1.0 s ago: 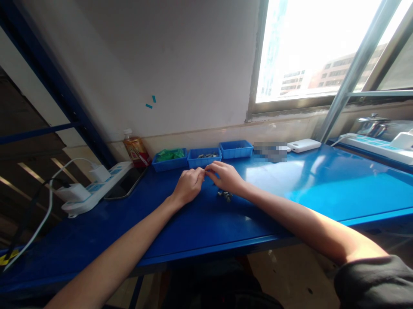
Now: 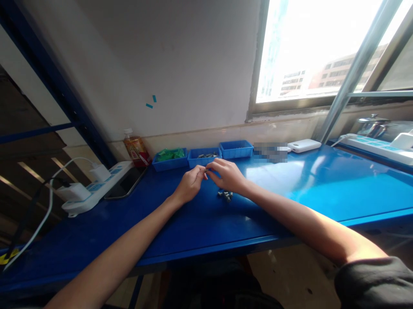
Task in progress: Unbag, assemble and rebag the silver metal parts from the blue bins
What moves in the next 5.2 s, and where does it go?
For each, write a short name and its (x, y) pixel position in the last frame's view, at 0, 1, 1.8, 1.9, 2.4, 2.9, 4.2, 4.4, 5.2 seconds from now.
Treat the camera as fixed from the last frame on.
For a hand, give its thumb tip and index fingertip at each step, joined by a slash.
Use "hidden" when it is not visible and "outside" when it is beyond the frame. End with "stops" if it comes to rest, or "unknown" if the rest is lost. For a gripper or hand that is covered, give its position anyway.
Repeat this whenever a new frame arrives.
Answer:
left hand: (205, 170)/(208, 176) (208, 179)/(209, 180) (208, 177)/(207, 171) (208, 177)/(207, 171) (207, 174)/(206, 173) (207, 171)/(209, 177) (213, 187)/(218, 183) (208, 184)/(213, 182) (209, 173)/(207, 173)
right hand: (208, 171)/(206, 171) (212, 177)/(209, 175) (208, 174)/(208, 174) (208, 175)/(208, 174) (208, 172)/(209, 172) (209, 170)/(208, 171) (219, 181)/(217, 179) (219, 181)/(216, 178) (210, 179)/(208, 177)

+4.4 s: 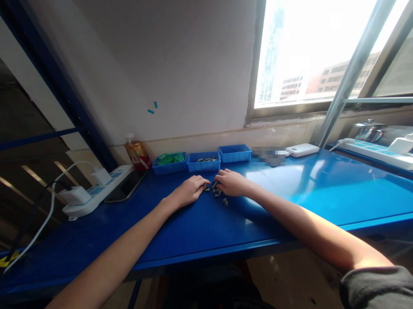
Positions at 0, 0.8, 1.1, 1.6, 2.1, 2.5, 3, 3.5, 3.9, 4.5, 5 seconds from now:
small silver metal fitting: hidden (207, 177) (208, 176) (207, 175) (207, 174) (206, 176) (206, 174) (207, 174) (210, 166) hidden hidden
small silver metal fitting: (207, 190) (207, 190) (207, 190) (207, 190) (207, 190) (207, 190) (207, 190) (207, 190) (207, 190) (206, 189) (206, 180)
left hand: (207, 187)/(212, 186) (208, 177)/(206, 176) (208, 181)/(209, 176) (206, 178)/(207, 179) (204, 178)/(207, 177) (204, 178)/(206, 177) (204, 177)/(207, 177) (206, 178)/(206, 178) (209, 181)/(211, 182) (209, 188)/(210, 189) (209, 179)/(207, 178)
right hand: (218, 185)/(215, 182) (208, 183)/(207, 181) (210, 177)/(211, 180) (210, 181)/(206, 176) (209, 177)/(209, 178) (208, 178)/(208, 177) (208, 178)/(207, 178) (209, 177)/(207, 173) (214, 169)/(211, 169) (220, 180)/(220, 173) (209, 182)/(208, 175)

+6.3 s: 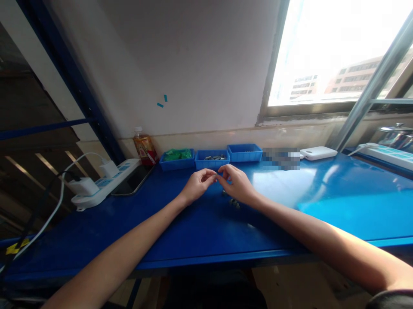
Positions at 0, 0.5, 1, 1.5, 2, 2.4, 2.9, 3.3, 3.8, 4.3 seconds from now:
small silver metal fitting: hidden hidden hidden hidden hidden hidden hidden (221, 187) (216, 178) (217, 178)
left hand: (218, 177)/(217, 176) (218, 175)/(218, 181) (218, 180)/(216, 174) (215, 174)/(216, 182) (216, 176)/(216, 177) (215, 174)/(219, 181) (220, 193)/(226, 187) (219, 191)/(221, 192) (214, 182)/(216, 179) (218, 182)/(218, 179)
right hand: (218, 178)/(218, 175) (220, 179)/(216, 176) (218, 176)/(217, 177) (218, 178)/(216, 177) (218, 176)/(218, 177) (222, 171)/(219, 171) (236, 175)/(234, 170) (225, 185)/(223, 185) (219, 184)/(217, 181) (220, 179)/(221, 183)

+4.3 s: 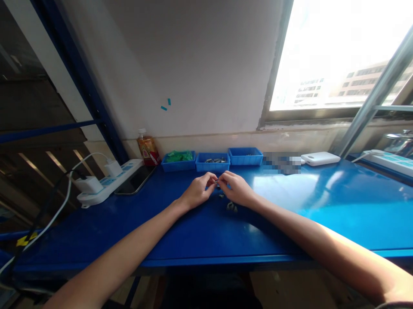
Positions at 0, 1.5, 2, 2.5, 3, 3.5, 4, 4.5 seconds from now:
small silver metal fitting: (217, 181) (217, 179) (216, 179) (215, 180) (215, 181) (215, 181) (234, 166) (249, 154)
left hand: (217, 185)/(218, 182) (217, 183)/(217, 185) (216, 183)/(214, 182) (215, 181)/(215, 184) (216, 184)/(215, 183) (215, 182)/(214, 185) (214, 181)/(213, 188) (220, 196)/(226, 192)
right hand: (220, 182)/(220, 186) (220, 181)/(219, 182) (220, 181)/(218, 180) (218, 182)/(218, 186) (219, 182)/(218, 184) (218, 185)/(216, 183) (218, 184)/(218, 185) (244, 161)/(245, 159)

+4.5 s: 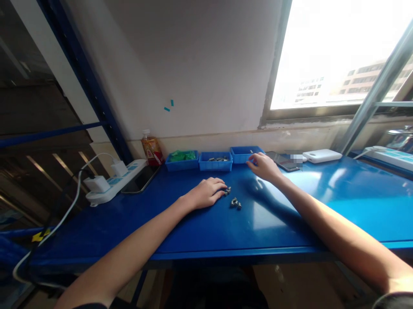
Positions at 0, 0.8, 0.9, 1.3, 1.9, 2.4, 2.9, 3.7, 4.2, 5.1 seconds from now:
small silver metal fitting: (251, 152) (303, 190) (302, 190) (301, 190) hidden hidden hidden hidden hidden hidden
small silver metal fitting: (227, 191) hidden hidden hidden hidden (216, 173) (220, 173) (217, 175) (242, 136) hidden
small silver metal fitting: hidden hidden hidden hidden hidden hidden hidden hidden (228, 190) (219, 189)
left hand: (224, 193)/(229, 189) (216, 185)/(219, 187) (217, 186)/(219, 188) (218, 187)/(220, 189) (217, 187)/(220, 188) (217, 173)/(215, 173) (221, 176)/(220, 173) (220, 177)/(217, 185) (228, 194)/(232, 187) (219, 189)/(217, 190)
right hand: (246, 159)/(248, 157) (239, 170)/(239, 166) (260, 165)/(261, 162) (300, 192)/(305, 196) (238, 144)/(239, 140) (217, 182)/(218, 177) (224, 175)/(222, 177) (221, 181)/(219, 177) (243, 146)/(243, 141) (223, 191)/(222, 189)

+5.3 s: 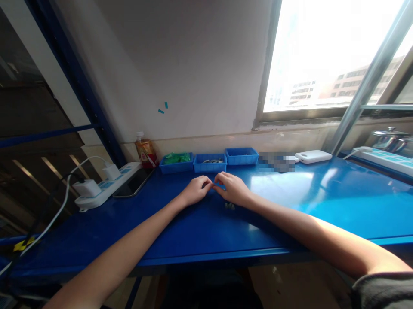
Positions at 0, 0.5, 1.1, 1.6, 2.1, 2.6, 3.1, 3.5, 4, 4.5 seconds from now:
small silver metal fitting: hidden hidden hidden hidden hidden hidden hidden hidden (224, 191) (212, 187)
left hand: (214, 184)/(213, 188) (217, 179)/(214, 187) (217, 181)/(215, 178) (217, 180)/(216, 182) (218, 184)/(215, 179) (215, 177)/(214, 185) (217, 184)/(216, 182) (215, 179)/(214, 187) (221, 195)/(228, 188) (210, 189)/(217, 189)
right hand: (215, 187)/(216, 184) (216, 182)/(211, 179) (216, 179)/(214, 179) (218, 181)/(213, 181) (217, 178)/(217, 181) (217, 180)/(215, 180) (217, 178)/(219, 182) (217, 183)/(214, 182) (240, 151)/(239, 147) (223, 187)/(220, 185)

